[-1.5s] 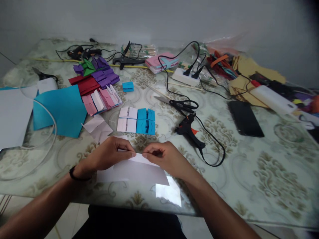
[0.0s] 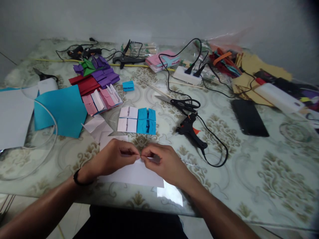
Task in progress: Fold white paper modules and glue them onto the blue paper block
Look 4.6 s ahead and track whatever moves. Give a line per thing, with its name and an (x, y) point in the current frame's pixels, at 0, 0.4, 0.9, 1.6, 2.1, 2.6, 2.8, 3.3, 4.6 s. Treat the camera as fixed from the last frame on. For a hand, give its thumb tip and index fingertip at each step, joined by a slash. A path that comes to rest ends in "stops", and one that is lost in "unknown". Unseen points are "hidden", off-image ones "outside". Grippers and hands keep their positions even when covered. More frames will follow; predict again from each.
white paper strip with lengthwise folds: (137, 173) (149, 161) (144, 164) (140, 171) (139, 171) (137, 160) (136, 157) (140, 165) (145, 159)
left hand: (138, 157)/(139, 160) (130, 144)/(129, 148) (134, 149)/(133, 152) (136, 159)/(138, 163) (138, 158)/(141, 161) (129, 145)/(129, 149) (128, 144)/(129, 147) (137, 155)/(141, 158) (131, 144)/(132, 142)
right hand: (145, 157)/(144, 162) (153, 148)/(155, 152) (149, 150)/(150, 153) (147, 158)/(144, 161) (150, 160)/(148, 162) (168, 152)/(166, 153) (168, 145)/(167, 146) (148, 155)/(148, 160) (151, 148)/(150, 148)

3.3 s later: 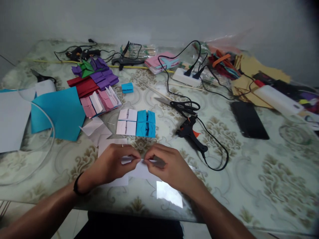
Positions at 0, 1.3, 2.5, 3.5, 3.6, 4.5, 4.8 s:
white paper strip with lengthwise folds: (140, 170) (144, 163) (142, 174) (137, 169) (135, 166) (138, 160) (139, 159)
left hand: (137, 159)/(140, 162) (130, 148)/(131, 146) (134, 168)/(145, 160) (131, 167)/(145, 155) unknown
right hand: (147, 159)/(147, 164) (150, 152)/(150, 152) (149, 155)/(143, 144) (144, 171)/(145, 170) (143, 164)/(146, 166) (140, 156)/(145, 140) (139, 152)/(146, 145)

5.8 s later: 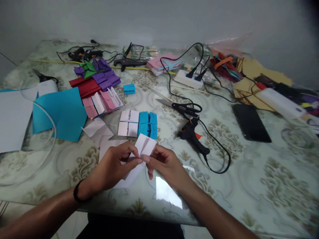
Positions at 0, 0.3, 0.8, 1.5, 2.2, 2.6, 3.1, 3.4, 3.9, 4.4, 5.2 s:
white paper strip with lengthwise folds: (139, 158) (138, 162) (138, 171) (138, 179) (138, 179) (137, 178) (138, 171) (139, 167) (139, 161) (138, 156) (139, 149)
left hand: (141, 159)/(136, 160) (140, 159)/(133, 153) (144, 160)/(148, 161) (146, 162)/(152, 168) (143, 162)/(144, 167) (143, 161)/(142, 168) (143, 163)/(141, 171) (143, 164)/(140, 171) (142, 164)/(140, 171) (140, 161)/(139, 168) (141, 160)/(141, 167)
right hand: (143, 159)/(143, 158) (143, 154)/(147, 161) (140, 157)/(148, 166) (140, 159)/(151, 169) (144, 155)/(153, 170) (145, 152)/(153, 169) (143, 155)/(152, 167) (142, 156)/(151, 167) (142, 157)/(149, 167) (140, 159)/(148, 169) (139, 161)/(148, 172)

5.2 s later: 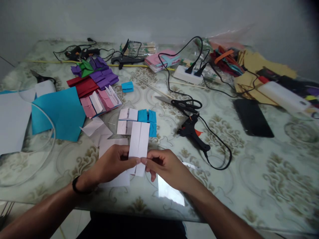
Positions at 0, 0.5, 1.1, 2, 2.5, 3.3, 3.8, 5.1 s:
white paper strip with lengthwise folds: (139, 147) (138, 146) (136, 143) (138, 157) (136, 171) (130, 182) (139, 181) (126, 150)
left hand: (141, 158)/(141, 165) (141, 158)/(140, 163) (140, 157)/(141, 160) (141, 158)/(139, 166) (142, 163)/(141, 171) (142, 160)/(138, 174) (142, 160)/(130, 170) (119, 130)/(118, 138)
right hand: (138, 160)/(147, 170) (138, 162)/(148, 173) (137, 160)/(149, 171) (139, 163)/(152, 175) (141, 161)/(152, 173) (141, 160)/(153, 170) (140, 158)/(150, 166) (148, 163)/(153, 169)

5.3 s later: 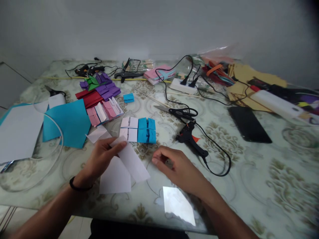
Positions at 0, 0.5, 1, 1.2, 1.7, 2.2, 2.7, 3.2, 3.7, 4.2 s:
white paper strip with lengthwise folds: (130, 159) (143, 180) (146, 186) (143, 184) (126, 153) (143, 178) (146, 176) (141, 170) (144, 166) (148, 158)
left hand: (126, 142)/(125, 150) (140, 161)/(136, 166) (142, 166)/(139, 169) (138, 164)/(134, 171) (117, 141)/(115, 149) (141, 165)/(143, 168) (144, 173)/(145, 175) (133, 161)/(132, 167) (135, 157)/(134, 161) (135, 163)/(139, 161)
right hand: (151, 161)/(154, 166) (145, 166)/(147, 169) (147, 171)/(149, 174) (146, 173)/(151, 177) (171, 157)/(171, 161) (153, 168)/(151, 175) (152, 173)/(152, 178) (166, 169)/(165, 173) (163, 161)/(161, 158) (161, 155)/(156, 157)

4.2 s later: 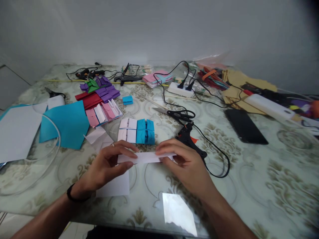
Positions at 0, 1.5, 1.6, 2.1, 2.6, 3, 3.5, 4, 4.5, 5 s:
white paper strip with lengthwise folds: (147, 157) (138, 175) (133, 180) (148, 157) (151, 154) (152, 154) (148, 154) (153, 157) (153, 157) (150, 155)
left hand: (134, 162)/(137, 160) (146, 176)/(143, 180) (146, 174)/(141, 183) (144, 171)/(136, 181) (144, 170)/(136, 178) (142, 171)/(138, 178) (142, 170)/(132, 178) (144, 174)/(140, 178) (144, 167)/(145, 157) (142, 168)/(146, 152)
right hand: (160, 154)/(155, 157) (146, 161)/(156, 168) (143, 163)/(153, 171) (159, 148)/(167, 161) (149, 158)/(157, 165) (137, 174)/(144, 173) (184, 136)/(191, 142) (138, 169)/(142, 173) (143, 168)/(147, 174) (145, 161)/(150, 170)

